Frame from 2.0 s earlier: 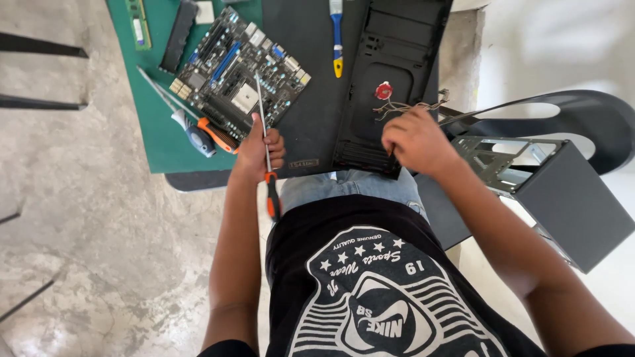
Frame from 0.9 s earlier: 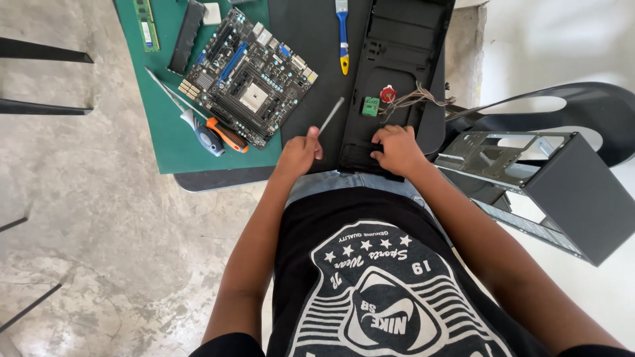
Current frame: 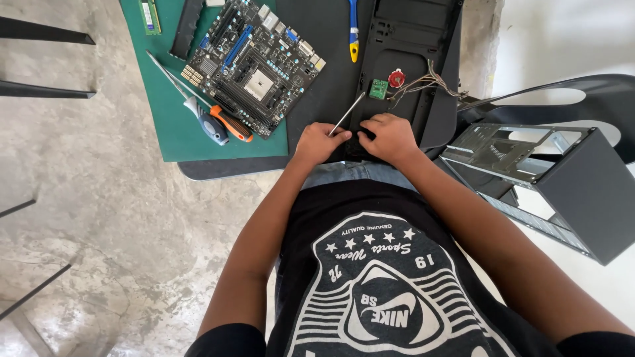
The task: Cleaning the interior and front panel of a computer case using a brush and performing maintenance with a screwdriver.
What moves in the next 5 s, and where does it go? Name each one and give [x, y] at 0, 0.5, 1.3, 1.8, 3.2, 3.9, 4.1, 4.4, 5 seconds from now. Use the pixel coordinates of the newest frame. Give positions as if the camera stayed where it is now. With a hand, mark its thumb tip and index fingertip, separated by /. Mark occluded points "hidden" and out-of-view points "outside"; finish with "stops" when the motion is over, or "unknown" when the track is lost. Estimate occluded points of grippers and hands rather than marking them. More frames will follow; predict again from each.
long screwdriver with orange and grey handle: [331, 133] [333, 133] [334, 137] [339, 134] [352, 128] [353, 128] [354, 127] [353, 131] [346, 58]
black computer case front panel with attached wires: [405, 67] [406, 69] [407, 73] [402, 77] [404, 75] [399, 80] [398, 80] [400, 76] [403, 72]
left hand: [350, 135]/[346, 133] [349, 135]/[346, 137] [350, 146]/[345, 139] [353, 139]/[344, 136] [358, 131]/[353, 133] [357, 139]/[352, 135] [355, 137]/[351, 135] [363, 138]/[358, 134] [355, 59]/[357, 67]
right hand: [360, 131]/[361, 124] [362, 131]/[365, 125] [361, 135]/[366, 130] [374, 136]/[369, 128] [408, 144]/[407, 136] [405, 150]/[408, 142] [404, 152]/[409, 144] [403, 148]/[406, 139] [455, 89]/[453, 97]

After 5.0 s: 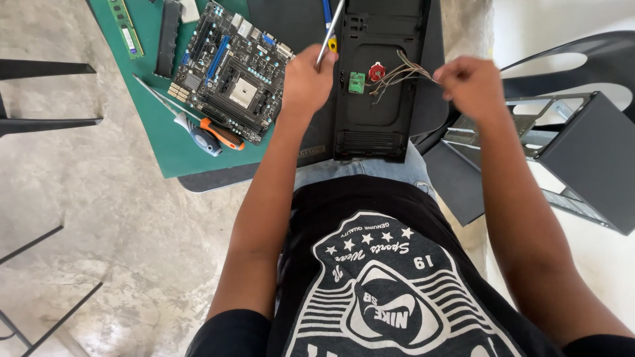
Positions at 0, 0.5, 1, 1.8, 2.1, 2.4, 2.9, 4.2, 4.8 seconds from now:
long screwdriver with orange and grey handle: [320, 58] [343, 51] [347, 53] [341, 53] [342, 54] [343, 56] [342, 61] [374, 52] [376, 54]
left hand: [329, 57]/[333, 65] [354, 53]/[355, 41] [360, 49]/[352, 49] [361, 49]/[350, 29] [360, 50]/[350, 52] [361, 51]/[350, 54] [359, 50]/[352, 40] [393, 46]/[387, 53] [389, 51]/[388, 55]
right hand: [436, 73]/[436, 81] [413, 51]/[416, 36] [412, 40]/[410, 42] [409, 40]/[408, 37] [409, 41]/[411, 45] [409, 45]/[410, 46] [413, 37]/[411, 38] [413, 39]/[411, 47] [420, 42]/[415, 46]

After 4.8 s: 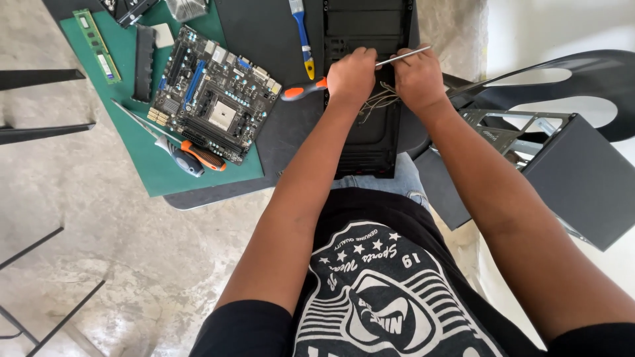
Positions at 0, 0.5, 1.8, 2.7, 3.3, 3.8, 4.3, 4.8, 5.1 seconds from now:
long screwdriver with orange and grey handle: [355, 71] [358, 69] [321, 69] [322, 79] [308, 77] [315, 80] [313, 72] [317, 126] [318, 133]
black computer case front panel with attached wires: [366, 79] [368, 78] [362, 80] [359, 76] [358, 75] [361, 78] [363, 75] [389, 73] [390, 80]
left hand: [369, 68]/[367, 73] [377, 73]/[370, 72] [337, 67]/[330, 63] [322, 69]/[328, 73] [335, 77]/[317, 81] [321, 76]/[317, 82] [333, 72]/[317, 88] [338, 108]/[336, 91] [337, 113]/[337, 93]
right hand: [397, 63]/[393, 66] [395, 67]/[396, 73] [392, 56]/[389, 59] [398, 57]/[390, 60] [340, 59]/[337, 53] [337, 66]/[333, 55] [336, 57]/[335, 61] [356, 96]/[354, 93] [350, 107]/[347, 104]

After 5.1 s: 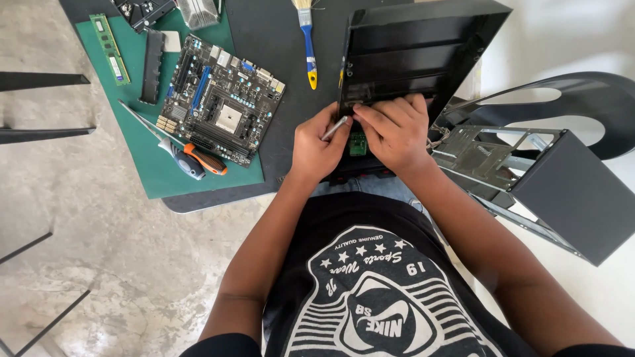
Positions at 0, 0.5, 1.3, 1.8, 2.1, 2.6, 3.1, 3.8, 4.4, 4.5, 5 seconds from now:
long screwdriver with orange and grey handle: [325, 137] [333, 144] [330, 139] [329, 138] [321, 133] [313, 134] [318, 124] [317, 143] [313, 147] [314, 145] [319, 136]
black computer case front panel with attached wires: [397, 87] [407, 92] [395, 87] [393, 87] [389, 88] [396, 94] [400, 92] [403, 106] [401, 106] [401, 105] [399, 90]
left hand: [345, 118]/[345, 99] [351, 123]/[344, 106] [347, 122]/[339, 105] [345, 122]/[338, 104] [344, 117]/[339, 104] [350, 115]/[344, 106] [356, 111]/[350, 102] [355, 126]/[347, 112] [351, 129]/[344, 113] [347, 130]/[342, 113] [344, 121]/[342, 111]
right hand: [359, 111]/[355, 109] [364, 116]/[365, 119] [362, 114]/[365, 127] [354, 115]/[358, 127] [353, 114]/[354, 123] [365, 128]/[359, 123] [366, 120]/[365, 107] [362, 129]/[362, 124] [358, 127]/[351, 122] [358, 128]/[350, 124] [354, 117]/[356, 113]

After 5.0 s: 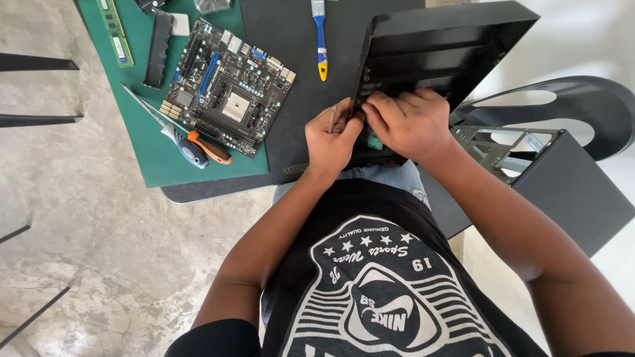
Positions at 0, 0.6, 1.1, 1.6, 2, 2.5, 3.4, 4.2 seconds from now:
long screwdriver with orange and grey handle: [331, 125] [285, 61] [285, 106] [257, 173] [267, 159] [286, 184] [293, 174] [325, 131]
black computer case front panel with attached wires: [417, 79] [378, 39] [409, 93] [415, 116] [425, 103] [446, 116] [430, 121] [446, 133]
left hand: [358, 111]/[356, 100] [312, 23]/[290, 72] [337, 118]/[332, 112] [321, 169]/[289, 176] [333, 156]/[330, 154] [346, 175]/[331, 187] [345, 168]/[359, 129] [374, 137]/[338, 158]
right hand: [373, 104]/[374, 101] [482, 75]/[446, 58] [489, 173]/[475, 171] [520, 241]/[509, 154] [565, 108]/[540, 70] [510, 136]/[494, 117] [492, 131]/[486, 124] [503, 156]/[490, 151]

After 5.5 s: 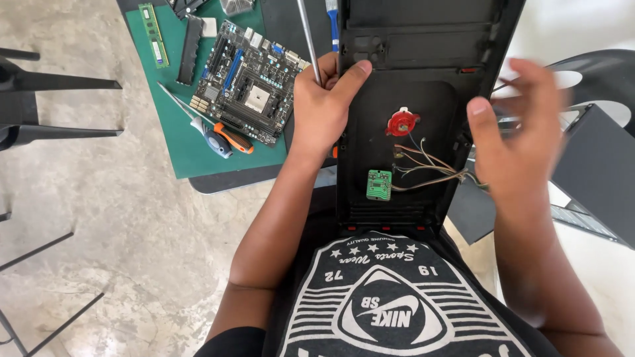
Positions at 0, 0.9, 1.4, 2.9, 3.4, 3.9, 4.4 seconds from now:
long screwdriver with orange and grey handle: [317, 77] [327, 77] [317, 82] [338, 85] [347, 85] [356, 85] [353, 83]
left hand: [363, 65]/[329, 92] [370, 63]/[332, 88] [362, 69]/[325, 95] [355, 70]/[363, 92] [358, 68]/[356, 98] [370, 68]/[367, 96] [367, 69]/[363, 96]
right hand: [487, 96]/[503, 71] [356, 152]/[363, 147] [356, 190]/[351, 156] [384, 206]/[374, 172] [450, 140]/[458, 133] [455, 136]/[450, 130] [448, 134]/[445, 125]

